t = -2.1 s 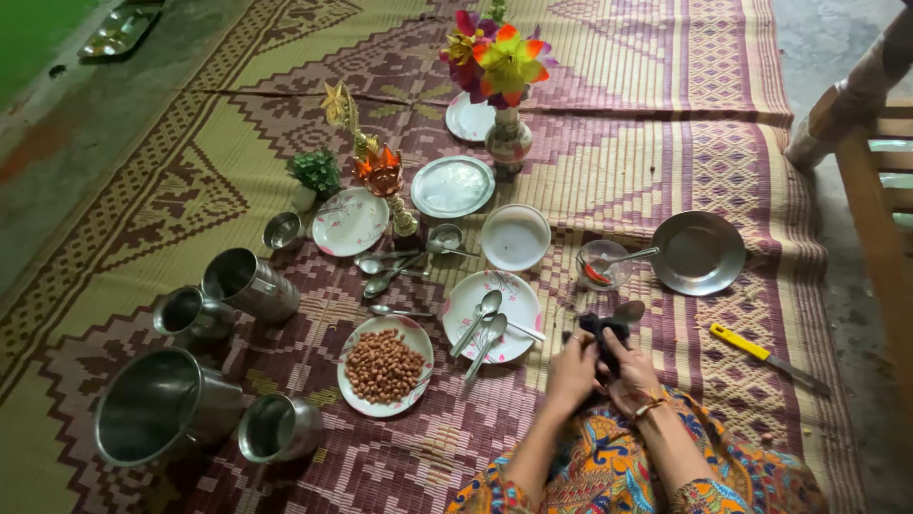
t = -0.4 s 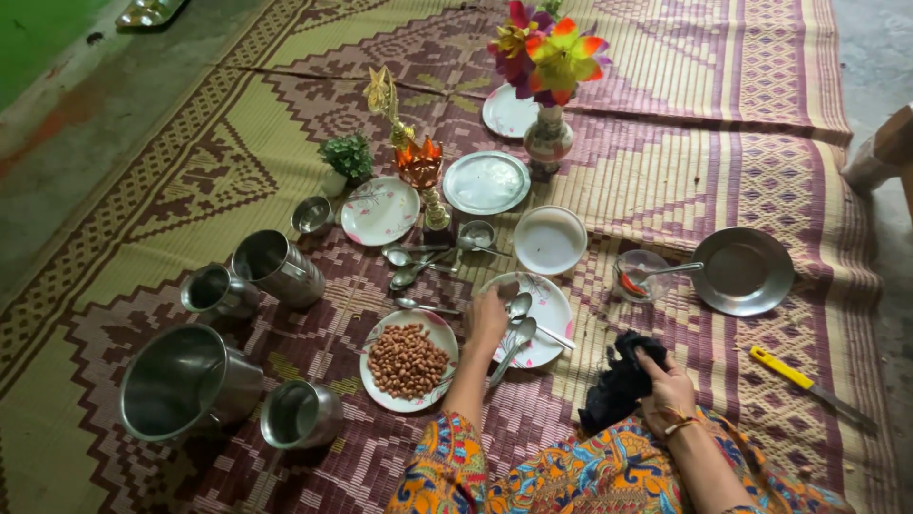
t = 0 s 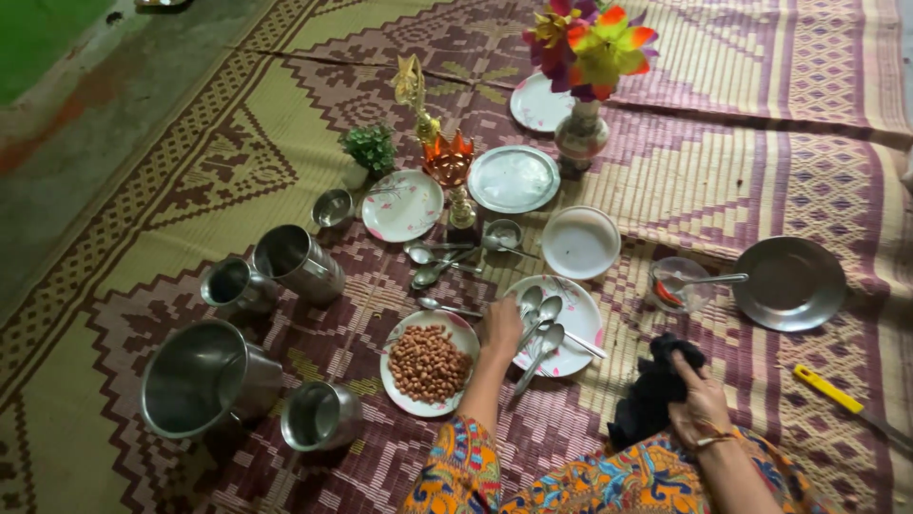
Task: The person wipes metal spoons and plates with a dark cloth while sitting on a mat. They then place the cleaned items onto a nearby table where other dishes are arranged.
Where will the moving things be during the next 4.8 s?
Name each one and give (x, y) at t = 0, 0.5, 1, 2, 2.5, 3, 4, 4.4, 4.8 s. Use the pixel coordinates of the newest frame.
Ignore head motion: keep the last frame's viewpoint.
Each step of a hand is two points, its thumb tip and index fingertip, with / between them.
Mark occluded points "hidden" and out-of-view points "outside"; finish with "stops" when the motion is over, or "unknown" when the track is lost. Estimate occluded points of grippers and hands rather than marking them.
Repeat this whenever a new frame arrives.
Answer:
dark cloth: (656, 388) (672, 369) (666, 367) (657, 374) (646, 391) (620, 393) (565, 401) (555, 394) (554, 392)
steel spoon: hidden hidden (426, 292) (614, 342) (637, 368) (606, 332) (487, 298) (518, 321) (519, 316)
left hand: (512, 307)/(514, 299) (441, 282)/(431, 274) (443, 284)/(435, 277) (624, 347)/(619, 336) (642, 368)/(638, 370) (607, 339)/(620, 336) (496, 292)/(502, 289) (505, 305)/(504, 296) (436, 306)/(410, 298)
right hand: (677, 358)/(674, 347) (708, 336)/(690, 322) (701, 330)/(686, 318) (707, 341)/(683, 326) (655, 355)/(673, 339) (626, 361)/(615, 352) (546, 378)/(544, 379) (541, 371)/(540, 375) (543, 368)/(542, 368)

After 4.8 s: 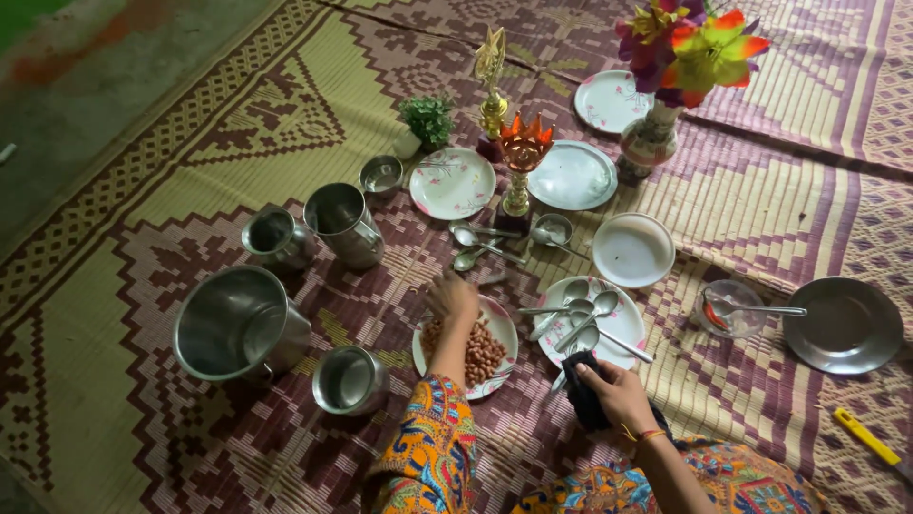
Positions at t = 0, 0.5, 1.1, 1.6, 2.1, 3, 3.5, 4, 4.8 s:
dark cloth: (588, 391) (597, 392) (615, 392) (630, 395) (637, 385) (650, 405) (656, 423) (695, 436) (697, 373)
steel spoon: (476, 283) (471, 268) (499, 264) (512, 267) (488, 277) (643, 325) (685, 313) (674, 329) (695, 341)
left hand: (471, 284)/(446, 272) (466, 284)/(454, 275) (470, 266)/(471, 256) (492, 272)/(473, 259) (504, 289)/(490, 268) (653, 323)/(647, 312) (674, 328)/(690, 331) (678, 343)/(680, 331) (695, 352)/(693, 338)
right hand: (581, 366)/(577, 365) (597, 369)/(592, 370) (622, 371)/(615, 371) (645, 374)/(636, 373) (650, 362)/(640, 355) (659, 353)/(660, 340) (684, 371)/(685, 363) (754, 387)/(751, 371) (731, 323)/(739, 311)

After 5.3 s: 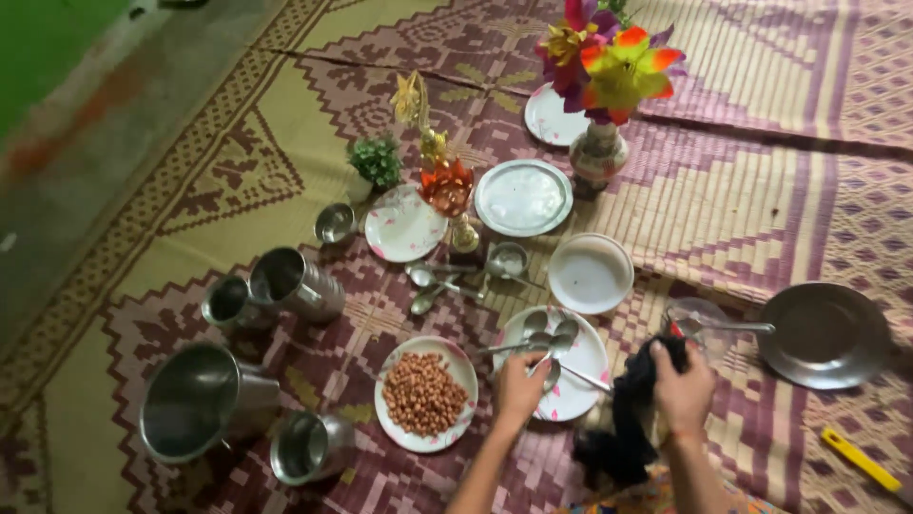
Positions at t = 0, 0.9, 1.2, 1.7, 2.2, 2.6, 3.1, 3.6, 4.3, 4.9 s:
dark cloth: (633, 407) (634, 376) (616, 396) (601, 402) (617, 414) (605, 420) (599, 413) (604, 406) (637, 395) (706, 405)
steel spoon: (546, 356) (540, 363) (539, 373) (539, 373) (539, 373) (539, 373) (539, 373) (539, 373) hidden hidden
steel spoon: (431, 294) (431, 294) (431, 294) (431, 294) (431, 294) (431, 294) (431, 294) (447, 304) (528, 318) (641, 381)
left hand: (548, 361)/(544, 355) (540, 376)/(535, 365) (576, 408)/(564, 365) (569, 382)/(574, 359) (483, 350)/(480, 333) (429, 324)/(407, 328) (420, 317)/(416, 322) (426, 315)/(426, 323) (475, 296)/(474, 286) (646, 393)/(635, 352)
right hand: (657, 345)/(659, 343) (614, 371)/(635, 355) (613, 383)/(622, 370) (637, 406)/(650, 377) (638, 397)/(649, 366) (627, 423)/(635, 388) (621, 420)/(628, 383) (622, 367)/(622, 338) (667, 355)/(675, 323) (754, 393)/(770, 350)

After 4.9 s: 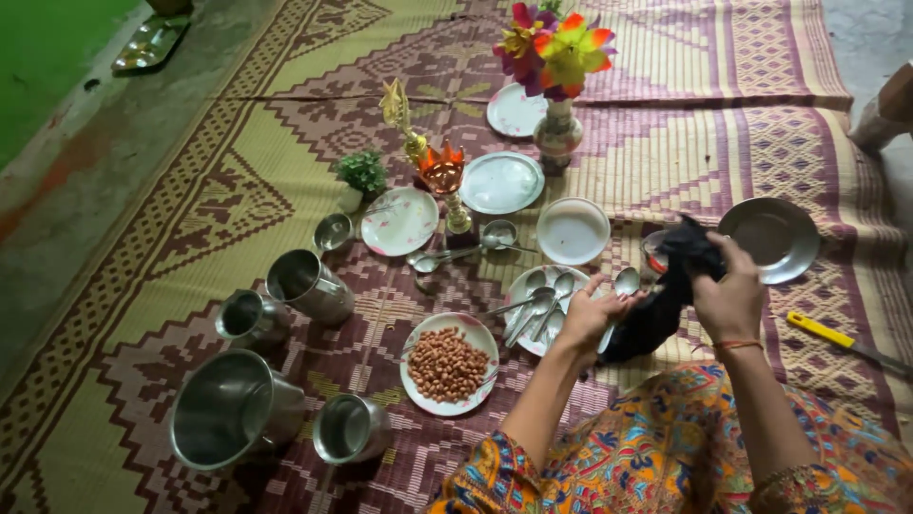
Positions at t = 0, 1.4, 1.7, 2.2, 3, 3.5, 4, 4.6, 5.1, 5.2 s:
dark cloth: (668, 286) (613, 321) (620, 331) (604, 340) (612, 343) (609, 346) (611, 343) (616, 337) (633, 330) (637, 332)
steel spoon: (619, 300) (595, 296) (577, 304) (540, 305) (544, 312) (544, 312) (544, 312) (544, 312) hidden hidden
steel spoon: (506, 246) (506, 246) (506, 246) (506, 246) (506, 246) (506, 246) (503, 242) (499, 259) (599, 342) (600, 346)
left hand: (624, 302)/(611, 275) (584, 296)/(600, 293) (578, 293)/(588, 290) (539, 300)/(543, 310) (484, 299)/(479, 286) (495, 276)/(498, 251) (521, 260)/(523, 251) (516, 261)/(515, 258) (606, 339)/(605, 340) (606, 343)/(606, 344)
right hand: (699, 266)/(705, 232) (608, 308)/(618, 299) (590, 326)/(595, 312) (610, 325)/(618, 315) (621, 327)/(632, 316) (619, 328)/(630, 318) (621, 327)/(631, 318) (626, 321)/(633, 318) (638, 323)/(635, 324) (644, 325)/(645, 326)

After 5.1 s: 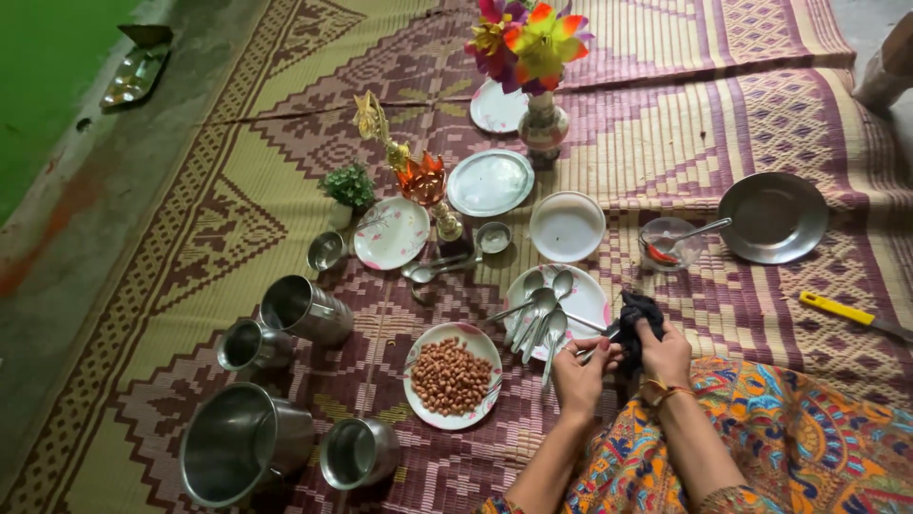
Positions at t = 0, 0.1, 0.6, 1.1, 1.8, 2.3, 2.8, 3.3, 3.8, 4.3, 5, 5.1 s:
dark cloth: (636, 326) (640, 327) (611, 355) (612, 347) (619, 360) (626, 329) (622, 335) (604, 348) (592, 366) (589, 372) (594, 361) (600, 362)
steel spoon: (601, 343) (601, 346) (614, 318) (551, 307) (528, 320) (543, 316) (543, 316) hidden hidden hidden hidden hidden
steel spoon: (441, 270) (441, 270) (441, 270) (441, 270) (441, 270) (441, 270) (450, 276) (479, 268) (559, 356) (550, 365) (568, 334) (564, 337)
left hand: (605, 340)/(604, 341) (606, 345)/(606, 345) (595, 338)/(592, 338) (557, 295)/(555, 295) (510, 308)/(508, 307) (464, 291)/(464, 270) (467, 286)/(466, 269) (499, 270)/(497, 267) (574, 342)/(577, 327) (551, 349)/(553, 341) (574, 334)/(555, 321) (574, 326)/(561, 317)
right hand: (640, 318)/(638, 318) (647, 319)/(649, 319) (612, 331)/(607, 330) (589, 349)/(593, 337) (624, 339)/(633, 336) (626, 317)/(633, 312) (625, 319)/(635, 313) (603, 336)/(609, 326) (601, 354)/(606, 319) (604, 356)/(607, 335) (588, 342)/(581, 335) (578, 351)/(570, 344)

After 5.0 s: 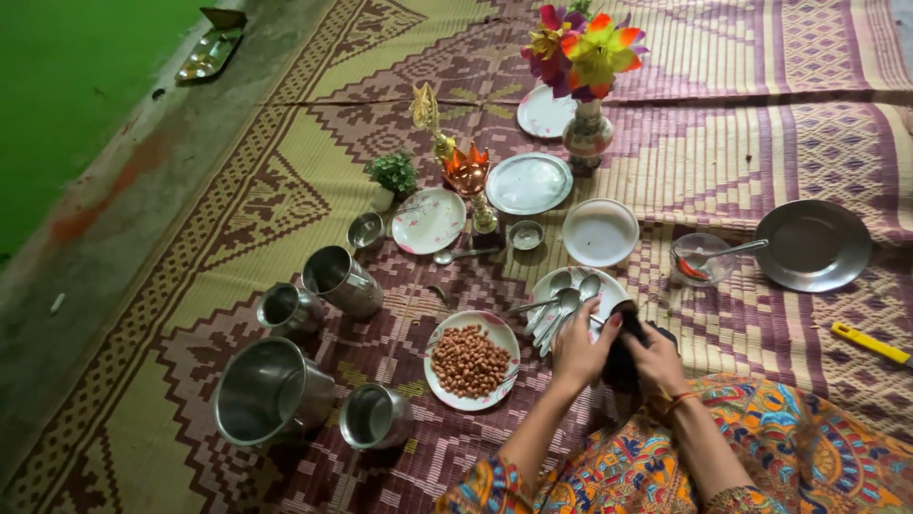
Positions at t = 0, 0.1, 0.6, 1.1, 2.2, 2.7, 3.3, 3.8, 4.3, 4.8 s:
dark cloth: (628, 354) (634, 356) (631, 352) (631, 347) (628, 331) (627, 334) (638, 345) (648, 345) (637, 359) (646, 368)
steel spoon: (613, 317) (609, 319) (505, 261) (564, 319) (577, 342) (577, 342) (577, 342) (577, 342) hidden hidden
small steel spoon: (462, 254) (462, 254) (462, 254) (462, 254) (462, 254) (492, 261) (563, 274) (627, 351) (630, 323) (626, 328)
left hand: (616, 320)/(597, 308) (618, 312)/(605, 305) (533, 262)/(537, 263) (580, 305)/(575, 304) (505, 274)/(505, 258) (503, 282)/(501, 266) (557, 278)/(553, 279) (612, 362)/(608, 362) (592, 350)/(589, 350) (641, 323)/(626, 309)
right hand: (625, 335)/(617, 328) (613, 342)/(605, 336) (607, 353)/(605, 344) (636, 329)/(632, 333) (634, 310)/(627, 309) (634, 316)/(629, 315) (656, 324)/(670, 321) (664, 330)/(661, 331) (658, 334)/(655, 332) (620, 356)/(619, 340)

